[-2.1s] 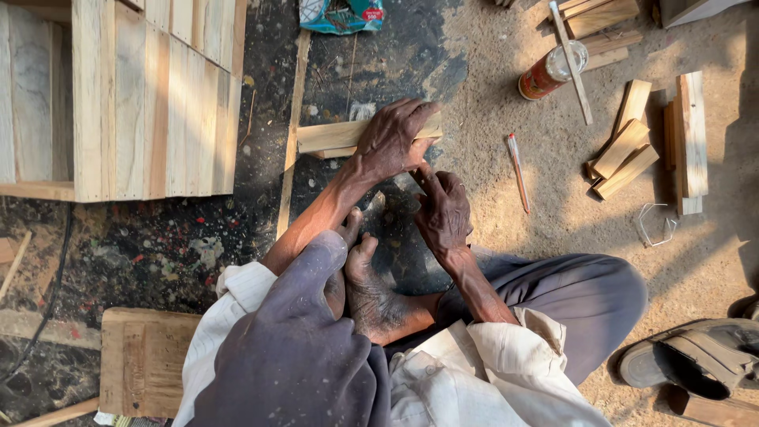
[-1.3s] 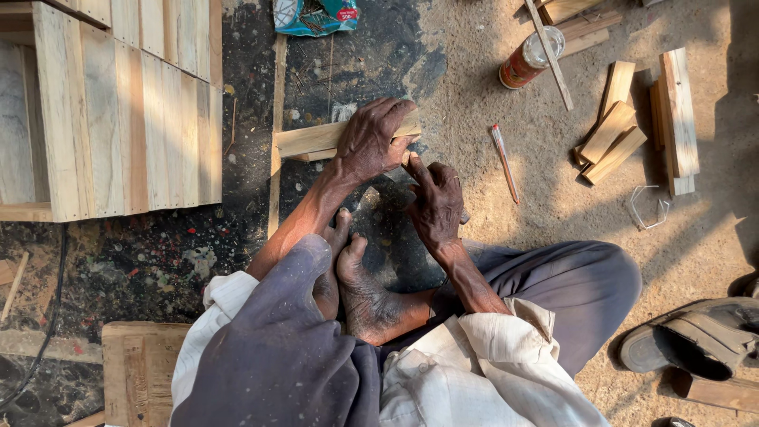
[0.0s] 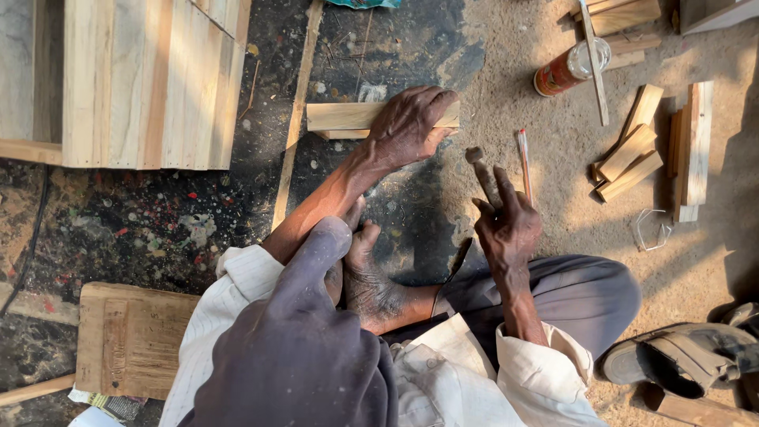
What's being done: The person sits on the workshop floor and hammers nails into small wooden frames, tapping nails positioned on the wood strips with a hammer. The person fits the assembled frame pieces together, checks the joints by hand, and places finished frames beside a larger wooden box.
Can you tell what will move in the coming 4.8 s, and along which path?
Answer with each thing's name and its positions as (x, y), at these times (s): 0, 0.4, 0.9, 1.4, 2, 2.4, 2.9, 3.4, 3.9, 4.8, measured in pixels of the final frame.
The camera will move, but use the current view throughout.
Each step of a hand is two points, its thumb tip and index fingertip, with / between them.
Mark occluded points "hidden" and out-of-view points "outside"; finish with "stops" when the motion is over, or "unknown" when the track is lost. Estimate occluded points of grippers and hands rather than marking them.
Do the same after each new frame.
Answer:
hammer with wooden handle: (486, 181) (450, 167) (495, 208) (495, 208) (495, 208) (495, 208) (457, 181) (508, 165) (501, 145) (479, 122)
small rectangular wooden frame: (375, 119) (375, 115) (373, 119) (371, 120) (370, 118) (383, 109) (391, 96) (392, 98) (381, 109) (381, 109)
left hand: (448, 132)/(454, 97) (442, 132)/(449, 96) (439, 140)/(444, 102) (437, 139)/(443, 105) (437, 140)/(443, 105) (453, 128)/(452, 91) (470, 112)/(459, 92) (468, 125)/(475, 70) (445, 124)/(454, 96) (440, 127)/(451, 102)
right hand: (478, 204)/(498, 169) (452, 148)/(465, 116) (440, 143)/(446, 115) (439, 135)/(447, 121) (445, 137)/(449, 122) (445, 142)/(461, 122) (446, 182)/(469, 138) (507, 154)/(528, 136) (501, 150)/(523, 123) (489, 144)/(493, 120)

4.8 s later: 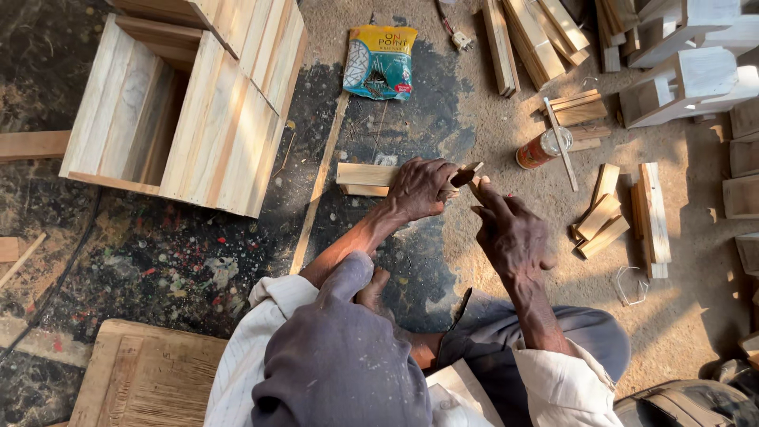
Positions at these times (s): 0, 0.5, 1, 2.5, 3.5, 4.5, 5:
hammer with wooden handle: (477, 187) (495, 191) (503, 190) (475, 192) (471, 243) (477, 261) (477, 261)
small rectangular wooden frame: (390, 179) (391, 179) (390, 180) (388, 180) (389, 178) (373, 197) (363, 198)
left hand: (440, 195)/(450, 175) (448, 191)/(454, 170) (451, 192)/(453, 169) (454, 192)/(452, 175) (359, 178)/(368, 173) (394, 198)/(401, 186) (418, 223)/(429, 198)
right hand: (484, 209)/(486, 188) (487, 206)/(492, 187) (493, 202)/(502, 183) (480, 212)/(480, 189) (457, 251)/(473, 238) (405, 233)/(435, 188) (389, 212)/(401, 205)

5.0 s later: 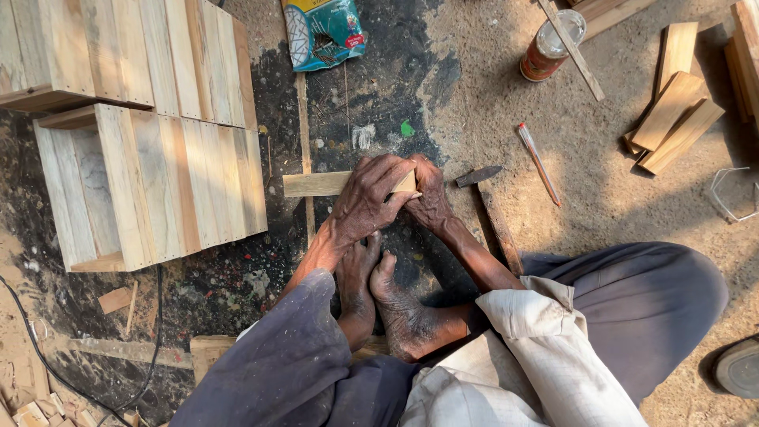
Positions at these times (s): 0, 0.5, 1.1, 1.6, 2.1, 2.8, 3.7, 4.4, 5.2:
hammer with wooden handle: (495, 217) (495, 217) (495, 217) (495, 217) (495, 217) (500, 199) (447, 181) (457, 185) (450, 177)
small rectangular wooden frame: (346, 184) (345, 186) (345, 187) (345, 186) (350, 182) (359, 176) stops
left hand: (411, 194)/(413, 163) (408, 197)/(408, 167) (411, 196)/(409, 167) (407, 192)/(407, 164) (423, 190)/(414, 160) (431, 181)/(424, 160) (438, 177)/(424, 156) (422, 169)/(420, 159) (421, 171)/(421, 138)
right hand: (385, 186)/(399, 172) (390, 187)/(405, 171) (390, 188)/(406, 173) (395, 184)/(402, 156) (481, 190)/(488, 133) (497, 215)/(508, 193) (477, 201)/(470, 177) (476, 202)/(466, 180) (486, 197)/(478, 169)

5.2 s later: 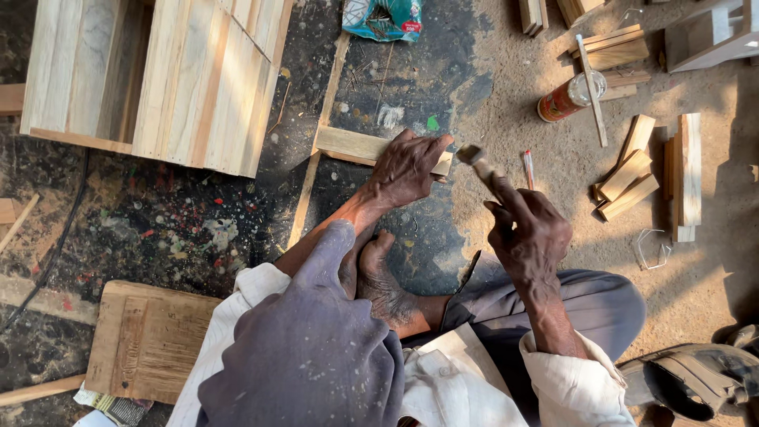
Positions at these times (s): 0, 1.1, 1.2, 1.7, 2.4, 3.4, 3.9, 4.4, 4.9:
hammer with wooden handle: (485, 173) (475, 176) (492, 178) (502, 187) (496, 219) (496, 219) (496, 219) (490, 218) (494, 166)
small rectangular wooden frame: (377, 151) (377, 151) (379, 151) (380, 150) (388, 167) (389, 169) (395, 145) stops
left hand: (431, 168)/(448, 137) (435, 167)/(449, 138) (440, 168)/(450, 134) (444, 177)/(454, 132) (340, 165)/(325, 140) (346, 173)/(330, 142) (358, 174)/(331, 137) (423, 158)/(405, 112) (418, 163)/(409, 115)
right hand: (498, 202)/(503, 174) (484, 207)/(491, 177) (484, 205)/(489, 178) (497, 215)/(520, 185) (454, 178)/(455, 161) (451, 191)/(451, 174) (471, 190)/(494, 162) (493, 220)/(516, 219) (492, 196)/(522, 169)

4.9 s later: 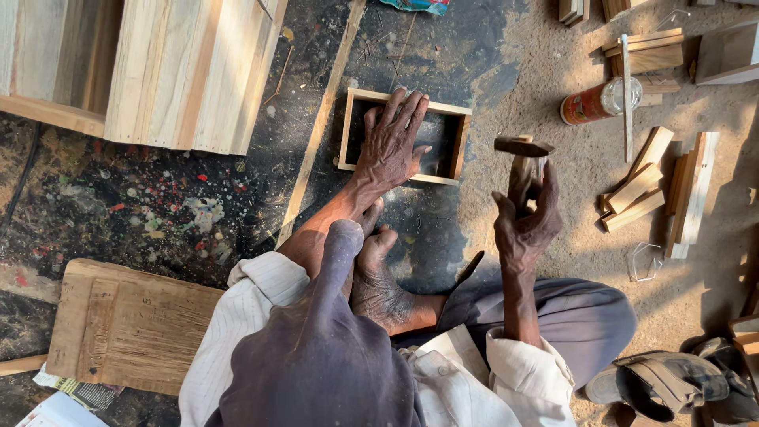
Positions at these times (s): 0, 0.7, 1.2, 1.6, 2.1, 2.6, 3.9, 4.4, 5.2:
hammer with wooden handle: (521, 176) (491, 134) (478, 196) (510, 196) (510, 200) (510, 200) (523, 204) (514, 206) (544, 213)
small rectangular wooden frame: (404, 135) (405, 136) (404, 136) (405, 138) (404, 140) (398, 140) (398, 133) (404, 136) (407, 159)
left hand: (426, 152)/(423, 99) (427, 145)/(425, 96) (424, 147)/(424, 98) (421, 146)/(413, 101) (347, 96)/(346, 86) (345, 97)/(343, 87) (376, 172)/(401, 157) (413, 149)/(400, 117) (400, 149)/(402, 147)
right hand: (501, 197)/(538, 173) (487, 160)/(497, 130) (479, 218)/(487, 189) (488, 204)/(513, 177) (442, 196)/(451, 170) (445, 186)/(440, 184) (470, 209)/(503, 174) (475, 203)/(506, 183) (501, 210)/(523, 190)

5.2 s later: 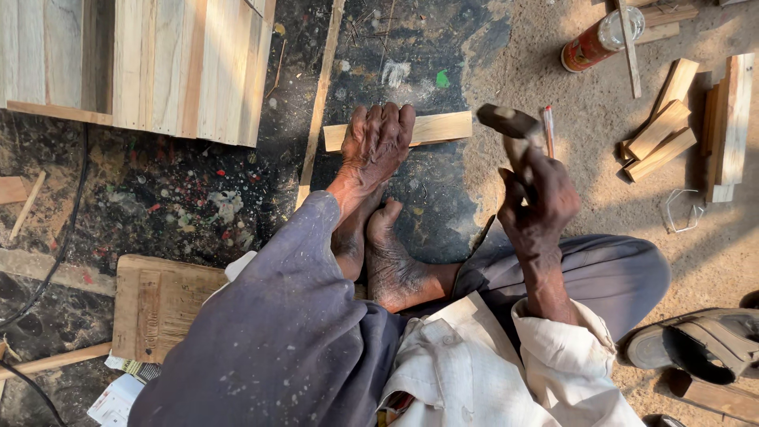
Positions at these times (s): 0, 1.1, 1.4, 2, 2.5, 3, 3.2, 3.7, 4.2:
hammer with wooden handle: (518, 148) (522, 151) (482, 143) (484, 135) (485, 134) (489, 140) (488, 142) (508, 142) (493, 141)
small rectangular wooden frame: (403, 130) (400, 105) (400, 108) (397, 104) (397, 104) (397, 104) (397, 104) (390, 104) (390, 108)
small metal nail: hidden hidden hidden hidden hidden (372, 38) (425, 84) (458, 91) (463, 98)
left hand: (398, 123)/(398, 121) (396, 98)/(393, 94) (407, 122)/(403, 94) (333, 25)/(339, 22) (353, 24)/(355, 21) (360, 43)/(370, 34) (417, 87)/(424, 76) (451, 96)/(459, 89) (447, 106)/(461, 97)
right hand: (504, 168)/(521, 143) (504, 173)/(530, 149) (476, 175)/(493, 144) (474, 175)/(492, 148) (474, 174)/(493, 146) (475, 170)/(493, 145) (477, 167)/(495, 142) (486, 168)/(510, 142) (480, 171)/(501, 144)

